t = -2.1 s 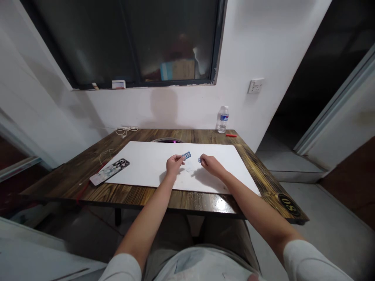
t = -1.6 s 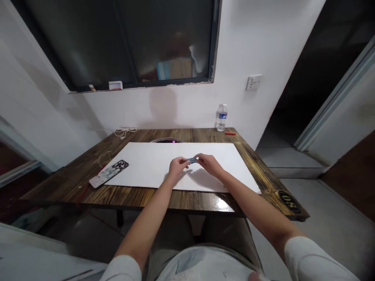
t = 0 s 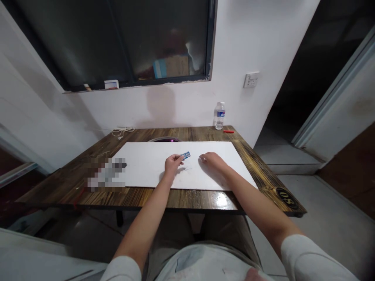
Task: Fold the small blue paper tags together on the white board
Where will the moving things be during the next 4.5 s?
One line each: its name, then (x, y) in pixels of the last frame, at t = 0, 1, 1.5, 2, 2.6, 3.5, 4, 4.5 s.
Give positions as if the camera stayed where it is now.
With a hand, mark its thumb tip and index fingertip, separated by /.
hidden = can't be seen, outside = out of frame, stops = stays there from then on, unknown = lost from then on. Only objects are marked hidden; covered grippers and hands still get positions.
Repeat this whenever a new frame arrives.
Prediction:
left hand: (185, 155)/(182, 157) (186, 156)/(183, 158) (186, 156)/(183, 157) (186, 156)/(183, 157) (192, 161)/(189, 162) (182, 155)/(180, 156) stops

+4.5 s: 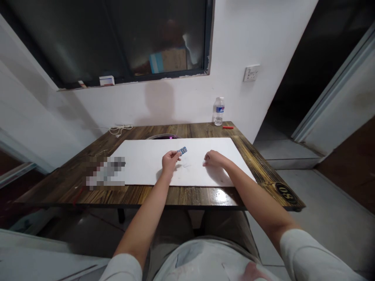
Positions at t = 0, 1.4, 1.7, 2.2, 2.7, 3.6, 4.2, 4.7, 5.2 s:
stack of small blue paper tags: (182, 151) (182, 151) (186, 153) (190, 157) (192, 156) (190, 156) (189, 154) (181, 149) (182, 149)
left hand: (181, 152)/(179, 153) (181, 152)/(179, 154) (184, 154)/(182, 155) (189, 158)/(187, 159) (192, 159)/(189, 159) (190, 157)/(188, 157) (187, 156)/(186, 156) (179, 151)/(178, 151) (180, 152)/(179, 152)
right hand: (204, 166)/(205, 161) (195, 158)/(194, 155) (194, 156)/(192, 156) (194, 156)/(192, 154) (192, 157)/(193, 151) (193, 157)/(193, 156) (191, 156)/(191, 151) (190, 167)/(185, 165) (194, 159)/(188, 159)

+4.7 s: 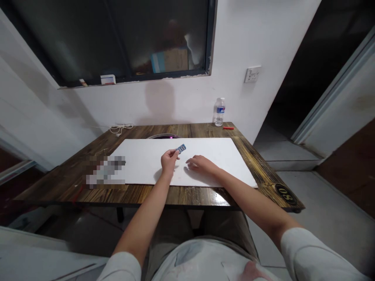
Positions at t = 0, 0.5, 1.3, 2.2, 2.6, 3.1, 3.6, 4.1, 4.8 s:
stack of small blue paper tags: (181, 148) (183, 149) (191, 157) (176, 147) (179, 147) (180, 149) (185, 152) (189, 156) (192, 158)
small blue paper tag: hidden hidden hidden hidden (186, 167) (188, 162) (190, 156) hidden hidden
left hand: (179, 150)/(178, 151) (181, 152)/(179, 152) (192, 158)/(190, 159) (175, 148)/(173, 150) (177, 149)/(175, 150) (178, 150)/(176, 151) (183, 153)/(181, 154) (188, 157)/(186, 157) (192, 160)/(189, 159)
right hand: (191, 167)/(185, 164) (194, 159)/(189, 159) (192, 154)/(195, 155) (192, 171)/(186, 168) (191, 170)/(185, 168) (191, 167)/(190, 168) (189, 161)/(190, 161) (194, 156)/(192, 158) (193, 157)/(191, 160)

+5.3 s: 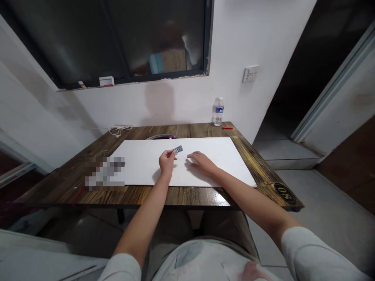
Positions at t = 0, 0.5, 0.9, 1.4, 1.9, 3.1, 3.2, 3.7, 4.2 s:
stack of small blue paper tags: (178, 149) (179, 150) (180, 151) (180, 150) (180, 151) (181, 151) (182, 152) (188, 158) (191, 160)
small blue paper tag: hidden (188, 165) (188, 163) (193, 165) (193, 166) (196, 151) (195, 151) (192, 158) hidden
left hand: (176, 151)/(175, 152) (177, 151)/(176, 152) (177, 151)/(176, 152) (178, 152)/(177, 152) (178, 151)/(177, 153) (178, 152)/(177, 153) (180, 153)/(178, 154) (187, 158)/(186, 159) (192, 161)/(189, 161)
right hand: (189, 164)/(186, 159) (190, 168)/(189, 167) (192, 168)/(187, 165) (201, 168)/(191, 167) (199, 167)/(192, 167) (194, 155)/(195, 154) (193, 156)/(194, 155) (194, 158)/(192, 158) (193, 158)/(192, 159)

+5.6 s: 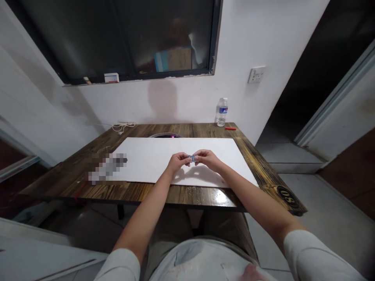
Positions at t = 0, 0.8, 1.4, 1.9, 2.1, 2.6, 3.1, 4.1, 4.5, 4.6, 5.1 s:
stack of small blue paper tags: (192, 158) (180, 148) (181, 149) (181, 149) (182, 150) (190, 154) (193, 157) (168, 159) (165, 163) stops
small blue paper tag: hidden hidden (188, 165) (189, 162) (192, 160) (193, 153) hidden hidden hidden hidden hidden
left hand: (192, 159)/(190, 159) (179, 150)/(177, 150) (180, 150)/(178, 150) (180, 150)/(178, 150) (181, 151)/(179, 151) (191, 156)/(187, 157) (195, 160)/(190, 160) (166, 161)/(163, 162) (164, 165)/(161, 166) stops
right hand: (195, 157)/(193, 156) (192, 168)/(187, 168) (192, 169)/(187, 169) (194, 166)/(190, 164) (195, 160)/(191, 159) (194, 154)/(196, 155) (193, 156)/(196, 157) (188, 159)/(187, 158) (178, 157)/(174, 154) (176, 155)/(172, 153) (182, 162)/(181, 163)

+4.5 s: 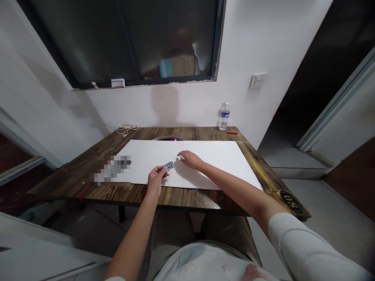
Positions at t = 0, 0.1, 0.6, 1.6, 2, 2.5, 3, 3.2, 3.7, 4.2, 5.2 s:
stack of small blue paper tags: (169, 165) (169, 166) (169, 166) (185, 166) (200, 157) (200, 161) stops
small blue paper tag: (178, 158) (176, 157) (183, 157) (199, 156) (204, 156) hidden hidden hidden hidden hidden hidden
left hand: (168, 167)/(165, 168) (167, 167)/(164, 169) (167, 168)/(164, 169) (185, 166)/(181, 167) (201, 158)/(196, 159) (201, 163)/(197, 163) (197, 164)/(198, 161) (196, 164)/(198, 162) (196, 163)/(198, 161) (196, 164)/(198, 163) (196, 162)/(195, 157)
right hand: (181, 160)/(177, 157) (179, 158)/(175, 156) (185, 165)/(184, 166) (199, 157)/(199, 156) (201, 157)/(204, 154) (199, 163)/(201, 161) (200, 166)/(202, 163) (200, 166)/(201, 162) (202, 164)/(201, 164) (202, 164)/(200, 163) (200, 163)/(204, 163)

